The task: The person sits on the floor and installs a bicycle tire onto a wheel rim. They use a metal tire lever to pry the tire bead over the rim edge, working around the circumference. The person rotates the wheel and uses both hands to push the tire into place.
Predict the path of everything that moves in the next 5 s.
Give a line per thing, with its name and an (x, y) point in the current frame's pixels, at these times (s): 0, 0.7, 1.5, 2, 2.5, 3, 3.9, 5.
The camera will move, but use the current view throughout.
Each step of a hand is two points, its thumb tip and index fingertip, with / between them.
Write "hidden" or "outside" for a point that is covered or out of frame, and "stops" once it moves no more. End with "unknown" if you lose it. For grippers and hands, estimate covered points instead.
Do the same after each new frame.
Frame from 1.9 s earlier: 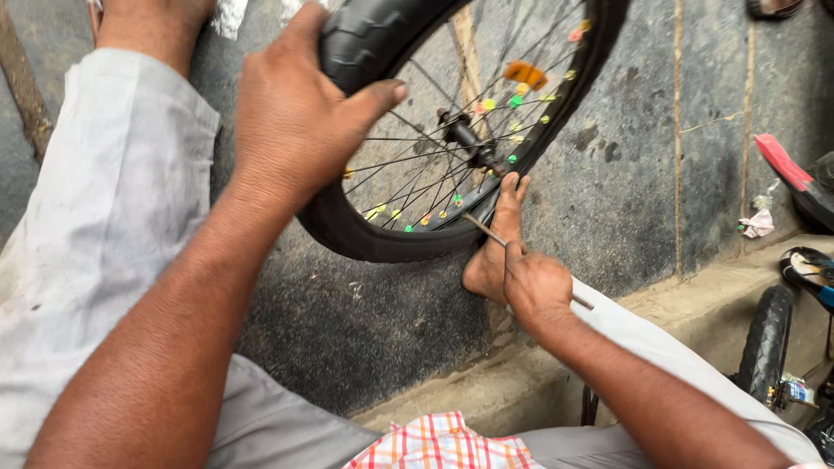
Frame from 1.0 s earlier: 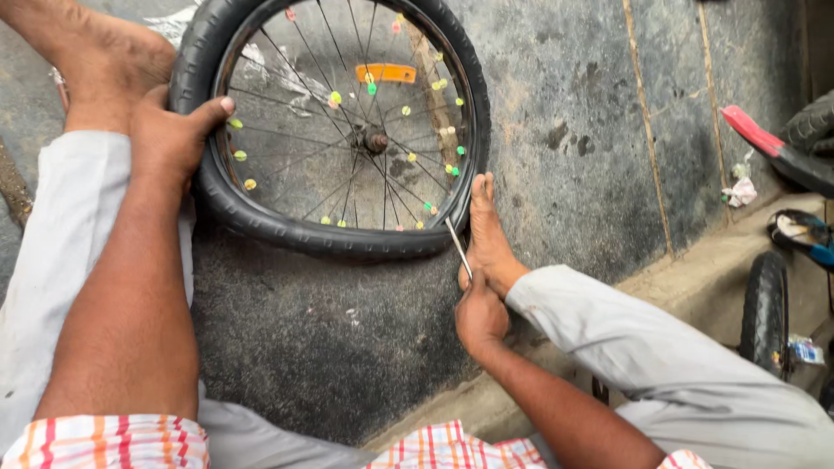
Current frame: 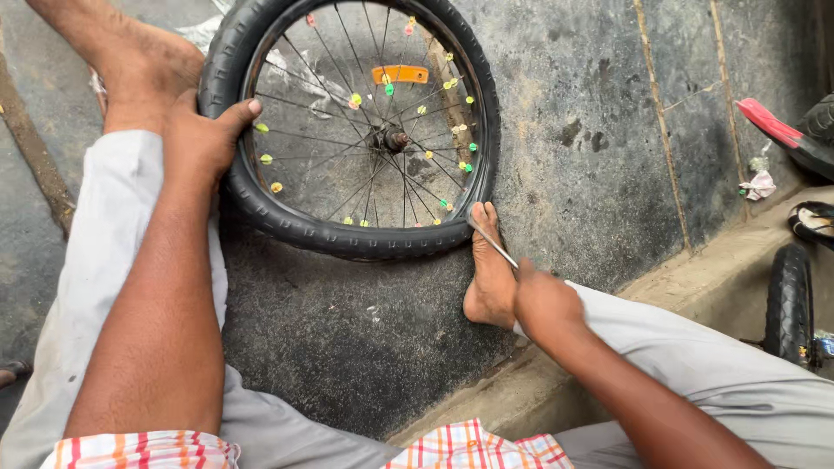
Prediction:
bicycle wheel with black tire and spoke beads: (384, 137) (384, 152) (369, 164) (363, 148) (357, 150) (367, 139) (335, 135) (378, 135)
metal tire lever: (521, 270) (500, 199) (482, 281) (461, 300) (462, 298) (531, 301) (479, 235) (447, 306)
left hand: (250, 106)/(216, 96) (313, 93)/(242, 53) (280, 91)/(211, 60) (223, 63)/(181, 55) (226, 62)/(183, 65) (246, 77)/(200, 57) (291, 131)/(213, 92) (251, 57)/(207, 41)
right hand: (533, 290)/(533, 281) (504, 206)/(499, 199) (481, 283)/(480, 272) (455, 298)/(461, 297) (457, 301)/(465, 292) (542, 302)/(542, 292) (463, 244)/(459, 219) (441, 312)/(448, 312)

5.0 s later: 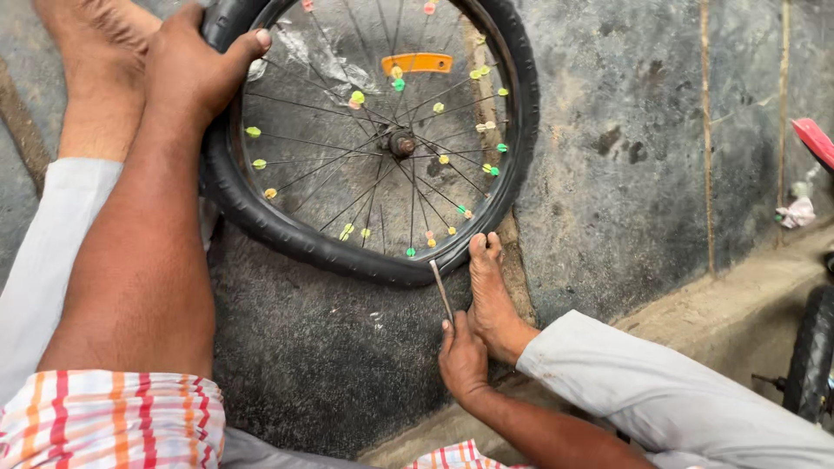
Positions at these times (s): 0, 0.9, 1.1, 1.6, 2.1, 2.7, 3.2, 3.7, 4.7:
bicycle wheel with black tire and spoke beads: (395, 141) (394, 137) (392, 141) (385, 179) (381, 180) (373, 141) (377, 129) (364, 128) (361, 177)
metal tire lever: (451, 320) (459, 308) (509, 323) (492, 239) (473, 282) (439, 310) (437, 313) (443, 299) (492, 276)
left hand: (262, 49)/(213, 26) (264, 63)/(206, 48) (248, 56)/(187, 31) (288, 189)/(198, 159) (271, 176)/(187, 160) (225, 71)/(169, 50) (223, 56)/(163, 41) (219, 56)/(166, 54) (228, 154)/(150, 137)
right hand: (444, 326)/(451, 326) (459, 305)/(467, 299) (512, 322)/(513, 315) (484, 246)/(481, 240) (459, 292)/(462, 262) (433, 307)/(440, 310) (429, 314)/(436, 316) (439, 299)/(446, 303) (489, 289)/(487, 271)

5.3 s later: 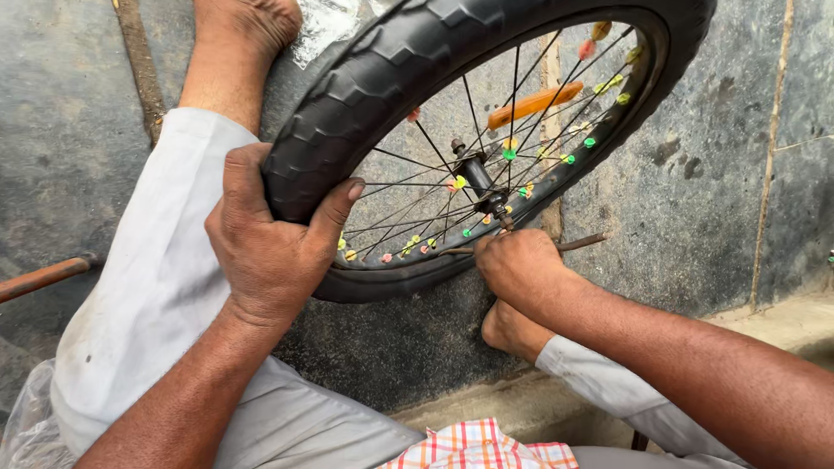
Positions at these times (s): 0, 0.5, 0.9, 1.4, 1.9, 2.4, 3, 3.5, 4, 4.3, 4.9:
bicycle wheel with black tire and spoke beads: (476, 167) (474, 170) (471, 168) (448, 127) (443, 111) (441, 118) (429, 110) (434, 95) (440, 105) stops
metal tire lever: (521, 250) (536, 234) (514, 282) (486, 301) (470, 289) (468, 302) (464, 292) (496, 269) (507, 284) (510, 262) (498, 278)
left hand: (358, 189)/(284, 161) (361, 180)/(285, 159) (352, 152)/(276, 140) (315, 46)/(252, 41) (330, 23)/(264, 3) (297, 40)/(262, 50) (288, 39)/(253, 51) (301, 28)/(260, 41) (311, 41)/(268, 52) (312, 38)/(270, 48) (315, 35)/(269, 41)
right hand: (495, 268)/(500, 258) (511, 255)/(511, 247) (497, 297)/(507, 274) (477, 284)/(483, 259) (467, 285)/(471, 289) (461, 299)/(466, 300) (460, 294)/(466, 297) (487, 273)/(492, 256) (520, 288)/(522, 214) (509, 252)/(519, 193) (494, 285)/(496, 280)

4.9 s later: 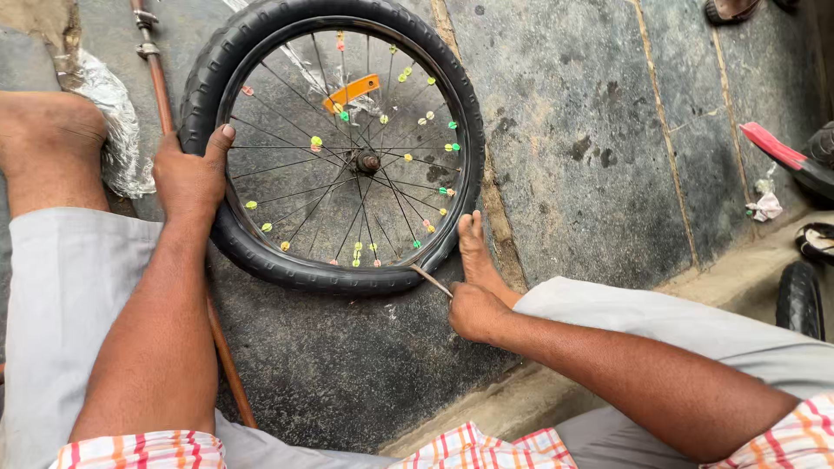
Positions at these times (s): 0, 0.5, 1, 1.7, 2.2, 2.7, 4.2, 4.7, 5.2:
bicycle wheel with black tire and spoke beads: (361, 160) (370, 167) (364, 167) (371, 163) (373, 175) (378, 178) (371, 192) (355, 194) (360, 184)
metal tire lever: (459, 301) (463, 320) (470, 325) (476, 294) (507, 274) (488, 224) (454, 342) (445, 340) (466, 329)
left hand: (233, 130)/(195, 143) (243, 136)/(204, 150) (227, 136)/(192, 155) (237, 133)/(202, 141) (237, 139)/(198, 140) (255, 178)/(203, 177) (228, 180)/(214, 198) (204, 194)/(172, 217) (205, 198)/(170, 209)
right hand: (456, 309)/(458, 303) (453, 326)/(460, 318) (450, 307)/(452, 292) (477, 302)/(480, 234) (516, 279)/(507, 265) (461, 255)/(461, 252) (447, 336)/(454, 334) (437, 341)/(446, 342) (461, 331)/(467, 326)

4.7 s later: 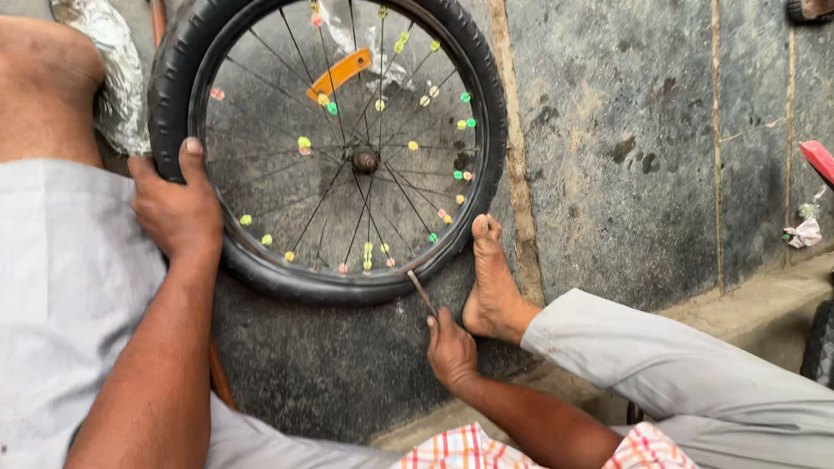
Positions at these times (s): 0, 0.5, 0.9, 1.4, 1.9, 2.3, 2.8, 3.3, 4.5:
bicycle wheel with black tire and spoke beads: (361, 158) (367, 147) (367, 155) (363, 148) (385, 146) (369, 145) (365, 145) (357, 140) (338, 148)
metal tire lever: (439, 319) (463, 311) (442, 318) (456, 307) (464, 321) (480, 297) (505, 259) (476, 192) (460, 245)
left hand: (197, 139)/(162, 161) (198, 144)/(160, 153) (228, 156)/(156, 125) (220, 155)/(143, 127) (240, 154)/(166, 128) (228, 152)/(145, 130) (222, 122)/(194, 134) (233, 122)/(185, 129) (218, 124)/(176, 132)
right hand: (432, 319)/(441, 321) (457, 312)/(464, 308) (436, 324)/(443, 325) (447, 310)/(455, 315) (452, 313)/(460, 309) (474, 304)/(480, 273) (516, 276)/(510, 262) (450, 224)/(456, 215) (435, 261)/(443, 244)

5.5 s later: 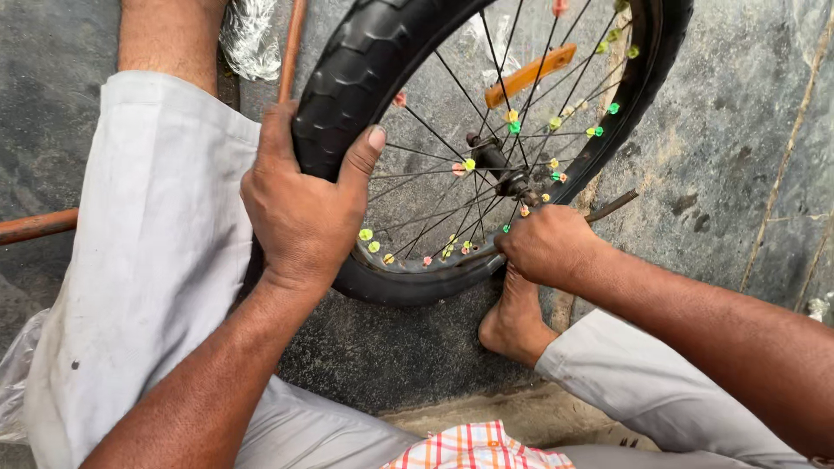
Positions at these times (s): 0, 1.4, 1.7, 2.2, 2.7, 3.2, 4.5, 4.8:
bicycle wheel with black tire and spoke beads: (496, 163) (476, 156) (469, 148) (467, 135) (477, 136) (472, 135) outside outside
metal tire lever: (554, 236) (495, 321) (476, 330) (511, 308) (496, 312) (519, 378) outside outside
left hand: (386, 132)/(316, 112) (352, 102)/(300, 106) (332, 88)/(294, 103) (326, 111)/(287, 125) (337, 117)/(292, 128) (338, 121)/(280, 116) unknown
right hand: (519, 256)/(523, 249) (487, 309)/(484, 310) (472, 329)/(475, 323) (494, 306)/(502, 295) (497, 303)/(515, 269) (523, 366)/(523, 351) outside outside

